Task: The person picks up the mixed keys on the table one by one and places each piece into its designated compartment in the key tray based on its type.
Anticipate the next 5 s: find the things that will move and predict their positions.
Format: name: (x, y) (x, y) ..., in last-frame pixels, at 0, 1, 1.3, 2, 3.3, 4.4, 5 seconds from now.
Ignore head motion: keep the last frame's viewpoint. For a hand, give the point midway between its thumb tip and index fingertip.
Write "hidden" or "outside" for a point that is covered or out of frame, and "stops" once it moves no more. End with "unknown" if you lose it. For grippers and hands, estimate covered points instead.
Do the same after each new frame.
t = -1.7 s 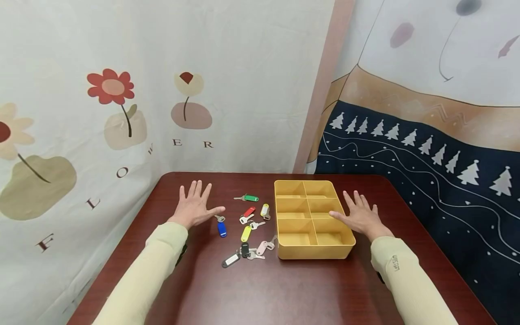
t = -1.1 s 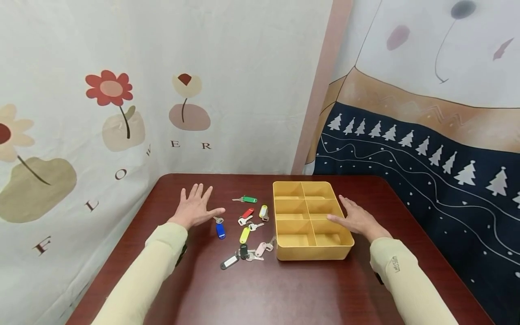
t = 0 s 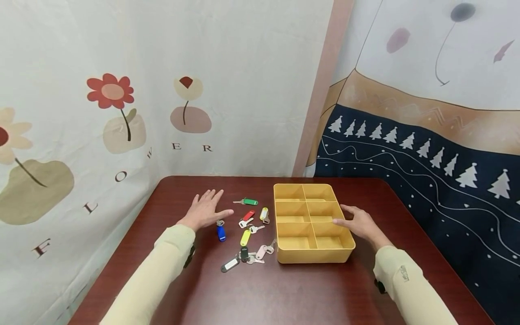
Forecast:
key with green tag: (248, 201) (248, 201) (248, 201) (248, 201) (249, 201) (248, 187) (261, 179)
left hand: (218, 201) (229, 199) (232, 198) (236, 197) (238, 199) (239, 181) (254, 174)

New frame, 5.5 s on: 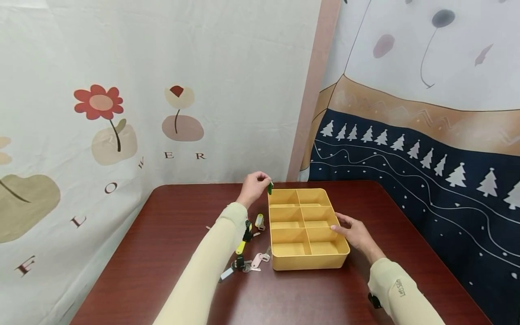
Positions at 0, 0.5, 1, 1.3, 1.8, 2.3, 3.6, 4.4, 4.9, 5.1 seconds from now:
key with green tag: (270, 187) (280, 198) hidden hidden hidden hidden hidden hidden hidden hidden
left hand: (264, 180) (275, 188) (269, 185) (261, 183) (246, 183) (225, 193) (203, 222) (205, 233) stops

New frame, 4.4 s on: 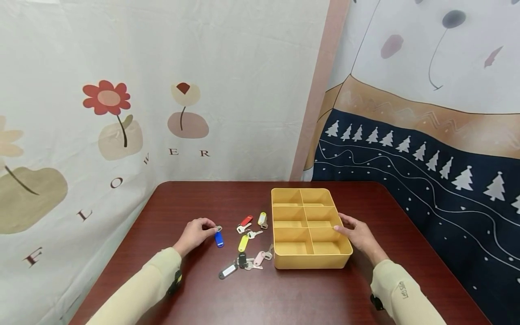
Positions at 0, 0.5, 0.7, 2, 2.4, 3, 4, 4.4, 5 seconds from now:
key with blue tag: (219, 237) (219, 237) (219, 237) (219, 226) (225, 217) (242, 205) (282, 188) (298, 186) (312, 190)
left hand: (208, 229) (210, 231) (210, 232) (211, 218) (216, 209) (234, 198) (276, 180) (292, 178) (307, 182)

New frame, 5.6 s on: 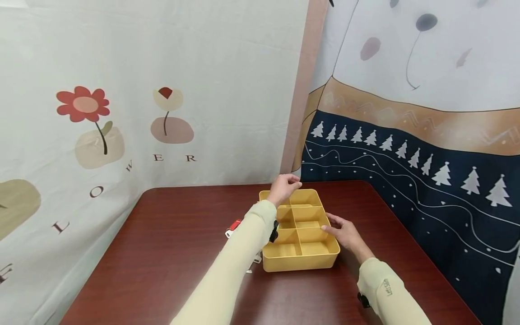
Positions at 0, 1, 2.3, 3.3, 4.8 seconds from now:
left hand: (294, 182) (258, 176) (214, 210) (218, 228) (220, 233)

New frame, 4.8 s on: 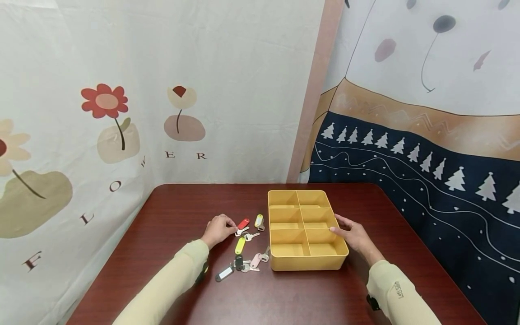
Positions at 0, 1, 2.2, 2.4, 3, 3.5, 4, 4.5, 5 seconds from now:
key with red tag: (242, 226) (232, 210) (254, 201) (259, 200) (279, 205) (287, 211) (286, 226) stops
left hand: (228, 230) (224, 208) (246, 196) (252, 195) (271, 198) (280, 205) (281, 205) (275, 203) (266, 202)

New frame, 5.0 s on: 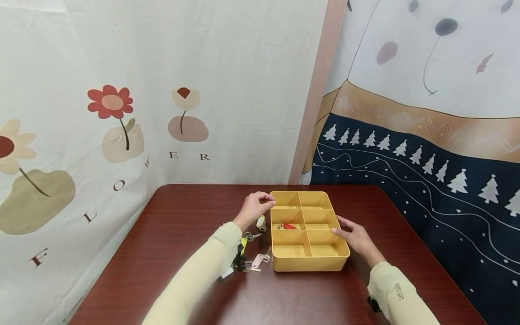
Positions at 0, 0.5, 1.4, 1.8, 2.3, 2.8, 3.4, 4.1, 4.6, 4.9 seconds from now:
key with yellow tag: (245, 241) (245, 241) (245, 241) (245, 241) (245, 241) (244, 244) (244, 244) (243, 240) (246, 227) (248, 222)
left hand: (268, 203) (257, 206) (242, 217) (239, 225) (238, 234) (239, 237) (240, 240) (238, 233) (239, 220) (242, 215)

